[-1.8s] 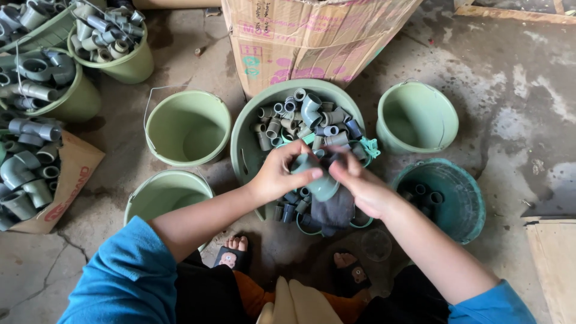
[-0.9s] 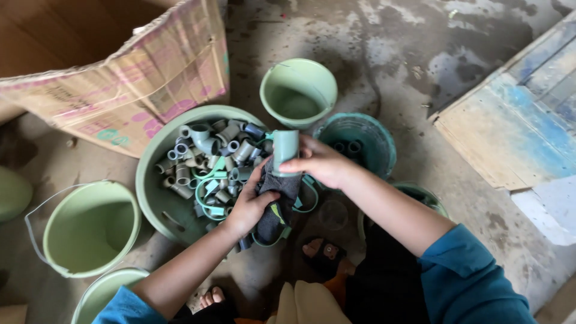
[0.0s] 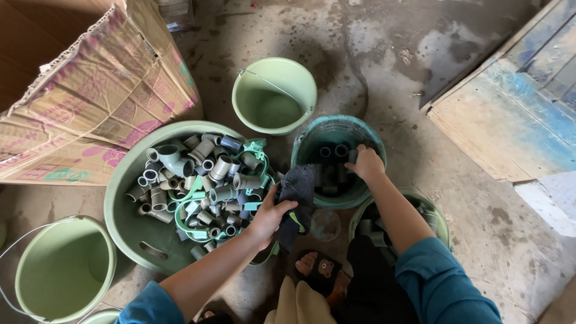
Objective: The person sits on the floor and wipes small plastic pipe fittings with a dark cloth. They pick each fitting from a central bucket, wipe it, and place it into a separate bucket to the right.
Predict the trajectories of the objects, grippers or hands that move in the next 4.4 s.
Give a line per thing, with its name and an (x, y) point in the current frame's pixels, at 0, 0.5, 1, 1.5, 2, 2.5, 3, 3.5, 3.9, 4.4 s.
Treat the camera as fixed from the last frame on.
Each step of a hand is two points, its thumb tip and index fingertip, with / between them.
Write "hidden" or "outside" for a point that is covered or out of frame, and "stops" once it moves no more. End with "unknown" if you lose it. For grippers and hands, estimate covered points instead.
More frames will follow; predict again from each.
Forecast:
dark grey cloth with green patch: (296, 200) (295, 203) (270, 205) (186, 234) (172, 275) (173, 253) (169, 259) (161, 284) outside (201, 306)
blue-grey plastic elbow fitting: (353, 158) (351, 163) (349, 167) stops
grey-green straight pipe adapter: hidden hidden hidden hidden hidden hidden hidden (144, 295) outside outside
left hand: (299, 203)/(283, 183) (298, 206)/(281, 186) (273, 209)/(256, 188) (201, 246)/(166, 221) (144, 259)/(162, 253) (203, 278)/(190, 250) (198, 246)/(194, 245) (162, 317)/(137, 280) outside outside
right hand: (345, 166)/(359, 153) (351, 169)/(357, 160) (283, 162)/(284, 158) (156, 238)/(189, 198) (159, 277)/(160, 248) (169, 260)/(170, 231) (164, 264)/(165, 239) (131, 281)/(164, 235) (159, 286)/(131, 304) (190, 297)/(186, 274)

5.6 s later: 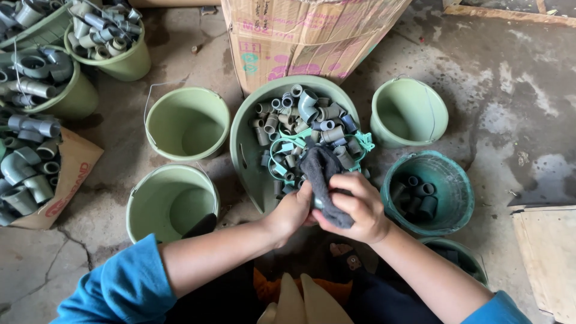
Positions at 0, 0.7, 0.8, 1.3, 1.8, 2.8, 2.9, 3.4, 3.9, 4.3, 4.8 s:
dark grey cloth with green patch: (324, 180) (359, 231) (352, 225) (354, 210) (354, 201) (347, 187) (346, 188) (350, 179) (361, 182) (344, 208) (327, 182)
grey-green straight pipe adapter: (319, 200) (337, 199) (334, 192) (339, 190) (329, 176) (324, 188) (323, 190) (322, 179) (336, 177) (335, 183) (320, 202)
left hand: (313, 178)/(322, 209) (324, 217)/(324, 187) (321, 209)/(321, 179) (332, 203)/(334, 177) (323, 184)/(324, 170) (332, 204)/(320, 181) (326, 207)/(318, 187) (330, 189)/(334, 167) (328, 179)/(333, 174) (339, 204)/(341, 182) (317, 186)/(322, 204)
right hand: (313, 210)/(325, 198) (349, 169)/(341, 176) (358, 161)/(345, 170) (364, 154)/(361, 161) (338, 188)/(350, 172) (328, 200)/(345, 188) (328, 200)/(343, 187) (366, 156)/(342, 155) (389, 156)/(369, 152) (348, 170)/(341, 172) (321, 211)/(328, 193)

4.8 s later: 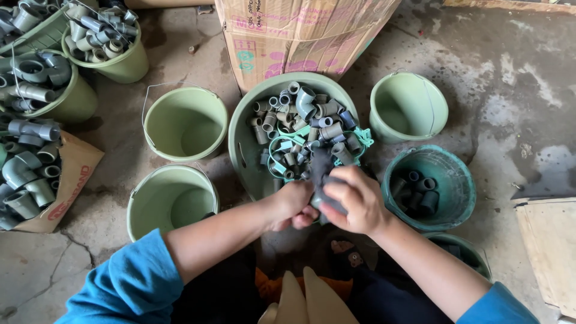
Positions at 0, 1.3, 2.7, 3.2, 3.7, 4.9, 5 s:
dark grey cloth with green patch: (324, 178) (341, 226) (350, 230) (329, 208) (338, 212) (455, 219) (445, 216)
grey-green straight pipe adapter: (318, 198) (319, 181) (319, 175) (332, 166) (339, 175) (488, 188) (486, 186)
left hand: (315, 183)/(321, 201) (318, 182)/(311, 167) (315, 176)/(316, 159) (329, 179)/(312, 166) (322, 187)/(332, 162) (466, 206)/(458, 194) (462, 196)/(448, 184)
right hand: (318, 207)/(325, 189) (321, 206)/(320, 188) (333, 188)/(331, 171) (348, 173)/(338, 148) (325, 187)/(340, 147) (485, 184)/(483, 183) (484, 180)/(490, 184)

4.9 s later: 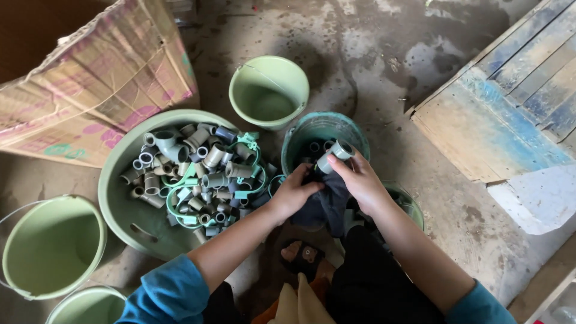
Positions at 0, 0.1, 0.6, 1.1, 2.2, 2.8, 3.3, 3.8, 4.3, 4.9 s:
dark grey cloth with green patch: (326, 200) (325, 196) (308, 196) (312, 199) (155, 245) (160, 229) (172, 217) (186, 283) (189, 267) (187, 294)
small brownish-grey pipe coupling: hidden hidden hidden hidden hidden hidden (166, 242) (152, 272) (149, 270) (140, 289)
left hand: (327, 184)/(321, 171) (324, 173)/(315, 161) (311, 184)/(300, 178) (312, 181)/(301, 176) (121, 231)/(137, 230) (203, 254)/(203, 250) (181, 259)/(170, 238) (168, 294)/(135, 272) (129, 299)/(110, 274) outside/(121, 322)
right hand: (325, 158)/(331, 151) (332, 147)/(346, 142) (325, 162)/(342, 153) (318, 151)/(327, 150) (158, 234)/(150, 209) (158, 217)/(157, 190) (176, 188)/(171, 181) (186, 235)/(167, 241) (180, 228)/(170, 223) (159, 263)/(151, 243)

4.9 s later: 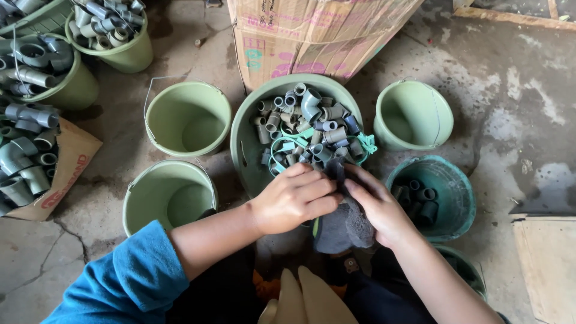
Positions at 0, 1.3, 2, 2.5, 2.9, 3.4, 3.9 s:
dark grey cloth with green patch: (345, 219) (339, 189) (355, 236) (341, 206) (349, 224) (354, 209) (356, 198)
small brownish-grey pipe coupling: (337, 191) hidden (338, 197) (328, 185) (340, 196) (330, 175) (331, 176)
left hand: (343, 201)/(330, 203) (324, 173)/(320, 207) (335, 214)/(335, 184) (332, 205)/(330, 173) (332, 207)/(342, 180) (325, 185)/(333, 162) (332, 187)/(317, 174)
right hand: (344, 183)/(337, 165) (323, 197)/(338, 180) (351, 182)/(337, 178) (345, 173)/(339, 160) (360, 170)/(350, 169) (349, 179)/(341, 168) (336, 187)/(343, 181)

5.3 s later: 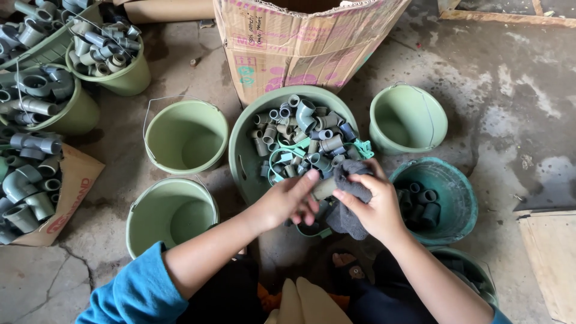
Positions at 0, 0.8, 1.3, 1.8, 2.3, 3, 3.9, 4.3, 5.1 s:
dark grey cloth with green patch: (351, 196) (332, 184) (349, 214) (345, 218) (351, 200) (337, 219) (343, 200) (342, 208) (363, 227)
small brownish-grey pipe coupling: (325, 188) (317, 190) (329, 191) (325, 200) (319, 191) (310, 203) (324, 191) (329, 186) (346, 182)
left hand: (315, 171)/(316, 194) (328, 198)/(329, 181) (330, 203)/(331, 188) (329, 206)/(335, 205) (329, 197)/(319, 190) (305, 171)/(306, 203) (332, 203)/(328, 172) (332, 198)/(327, 174) (339, 192)/(340, 160)
right hand: (335, 193)/(344, 185) (346, 182)/(344, 163) (354, 166)/(347, 169) (331, 203)/(333, 188) (335, 204)/(348, 197) (321, 212)/(324, 193) (312, 213)/(327, 176) (330, 185)/(341, 180) (353, 186)/(347, 172)

